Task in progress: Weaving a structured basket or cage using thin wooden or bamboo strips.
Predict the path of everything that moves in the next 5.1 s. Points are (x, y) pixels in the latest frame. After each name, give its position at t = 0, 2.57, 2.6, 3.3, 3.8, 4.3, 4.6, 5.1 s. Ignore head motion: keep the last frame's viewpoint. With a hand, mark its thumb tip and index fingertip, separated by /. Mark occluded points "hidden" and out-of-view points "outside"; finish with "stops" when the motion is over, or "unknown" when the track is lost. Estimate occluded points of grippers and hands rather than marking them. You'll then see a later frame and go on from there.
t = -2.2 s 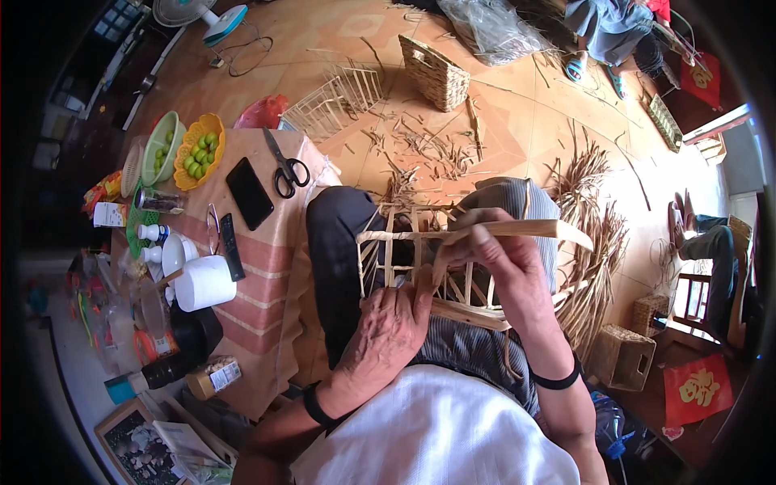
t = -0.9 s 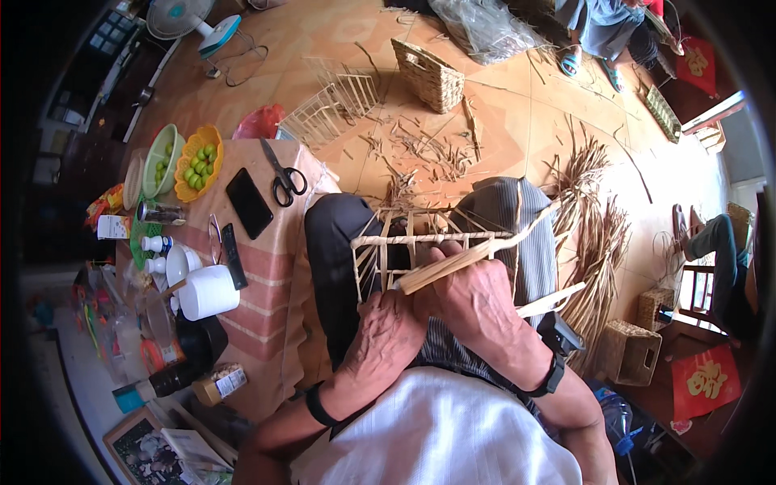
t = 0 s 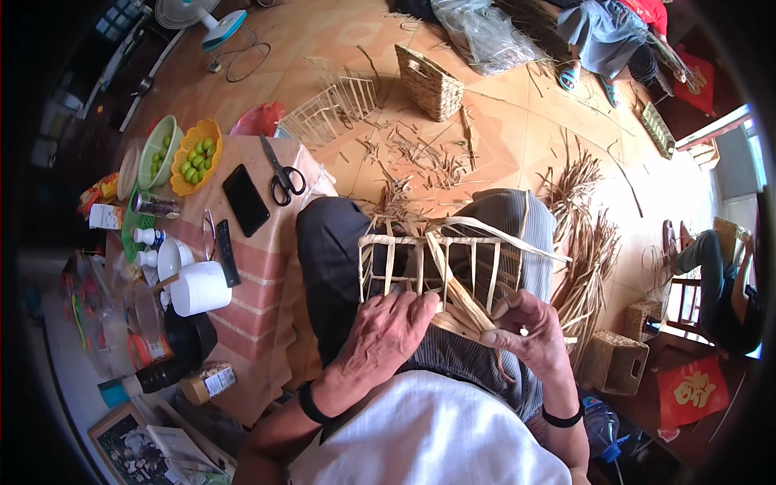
flat dried weaving strips: (467, 297) (494, 318) (495, 318) (548, 291) (533, 243) (478, 193) (387, 226) (438, 240)
left hand: (415, 313)/(429, 295) (414, 309)/(439, 277) (415, 312)/(440, 279) (436, 304)/(439, 287) (440, 308)/(443, 273) (430, 310)/(431, 287) (431, 312)/(431, 309) (429, 306)/(441, 287)
right hand: (483, 338)/(496, 320) (540, 324)/(540, 310) (526, 339)/(532, 320) (546, 333)/(578, 319) (520, 237)/(515, 237) (454, 252)/(463, 247) (458, 270)/(454, 250) (469, 268)/(481, 253)

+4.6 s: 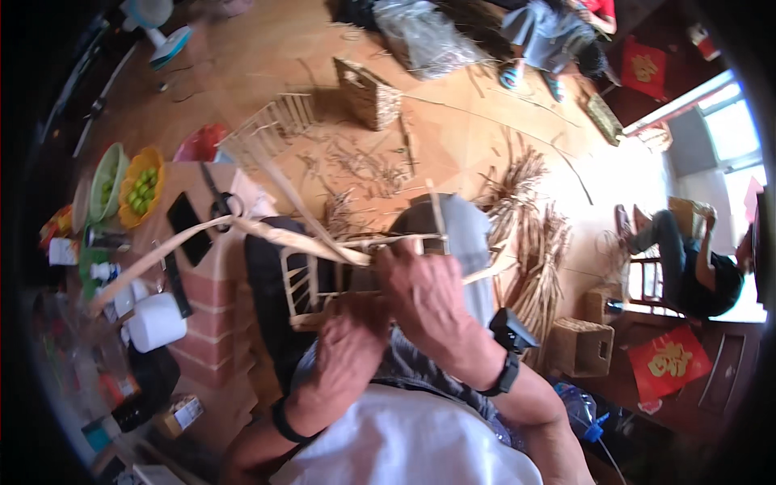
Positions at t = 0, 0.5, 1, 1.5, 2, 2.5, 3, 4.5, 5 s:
flat dried weaving strips: (321, 246) (371, 256) (377, 276) (375, 270) (404, 284) (428, 292) (459, 302) (496, 292) (439, 241)
left hand: (374, 326)/(374, 324) (372, 321)/(381, 301) (369, 318)/(378, 297) (373, 316)/(380, 304) (374, 313)/(380, 296) (377, 311)/(382, 293) (371, 321)/(383, 297) (408, 323)/(407, 298) (398, 315)/(399, 297)
right hand: (396, 282)/(390, 264) (406, 281)/(416, 264) (427, 266)/(434, 261) (428, 293)/(439, 285) (475, 292)/(489, 267) (476, 280)/(479, 280) (570, 278)/(551, 278) (493, 317)/(485, 280) (416, 252)/(415, 245)

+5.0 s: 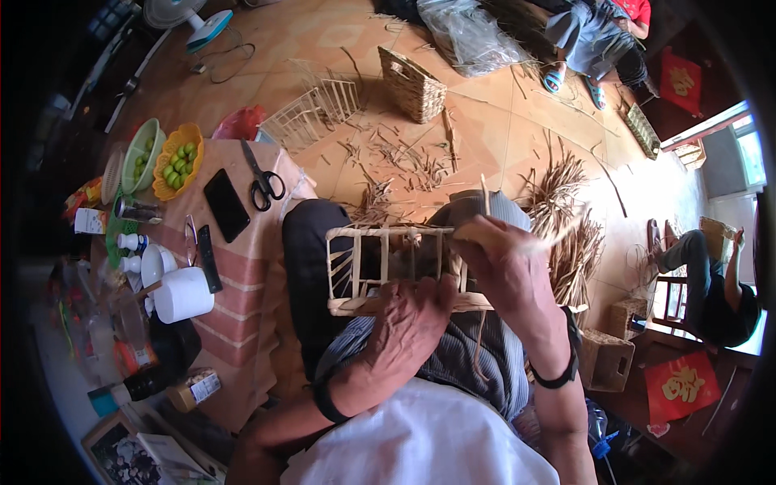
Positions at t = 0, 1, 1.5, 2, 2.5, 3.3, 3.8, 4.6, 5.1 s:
flat dried weaving strips: (485, 236) (462, 280) (498, 303) (506, 315) (532, 339) (477, 204) (465, 235) (471, 255) (453, 270)
left hand: (434, 308)/(437, 290) (429, 326)/(443, 289) (440, 302)/(467, 282) (440, 308)/(471, 283) (460, 312)/(473, 290) (445, 316)/(463, 277) (441, 325)/(447, 311) (435, 328)/(451, 316) (290, 262)/(311, 262)
right hand: (461, 245)/(461, 239) (495, 322)/(501, 304) (570, 287)/(558, 295) (493, 348)/(507, 309) (618, 384)/(612, 365) (466, 262)/(470, 249) (473, 312)/(473, 298) (493, 311)/(495, 287) (493, 327)/(497, 308)

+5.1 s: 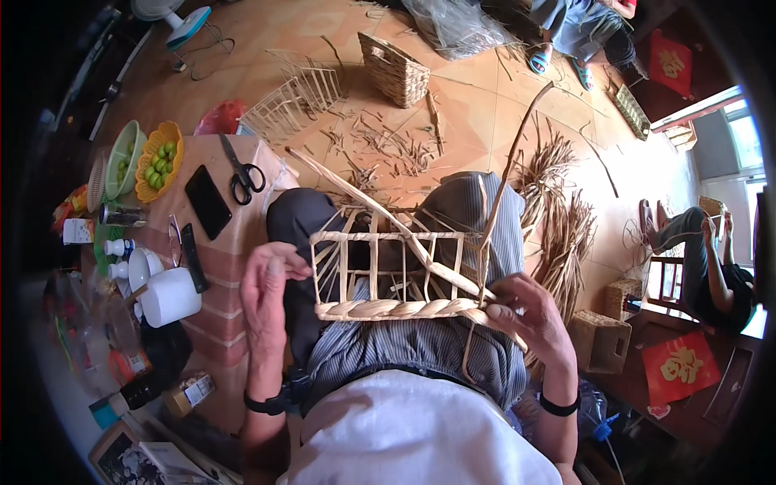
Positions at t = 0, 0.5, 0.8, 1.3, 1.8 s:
flat dried weaving strips: (443, 255) (448, 298) (433, 294) (481, 290) (517, 298)
left hand: (270, 255)/(293, 254) (320, 256)/(329, 261) (314, 252)/(326, 257) stops
right hand: (487, 313)/(489, 293) (507, 285)/(507, 286) (490, 296)/(497, 273) (508, 289)/(507, 261) (580, 267)/(597, 255)

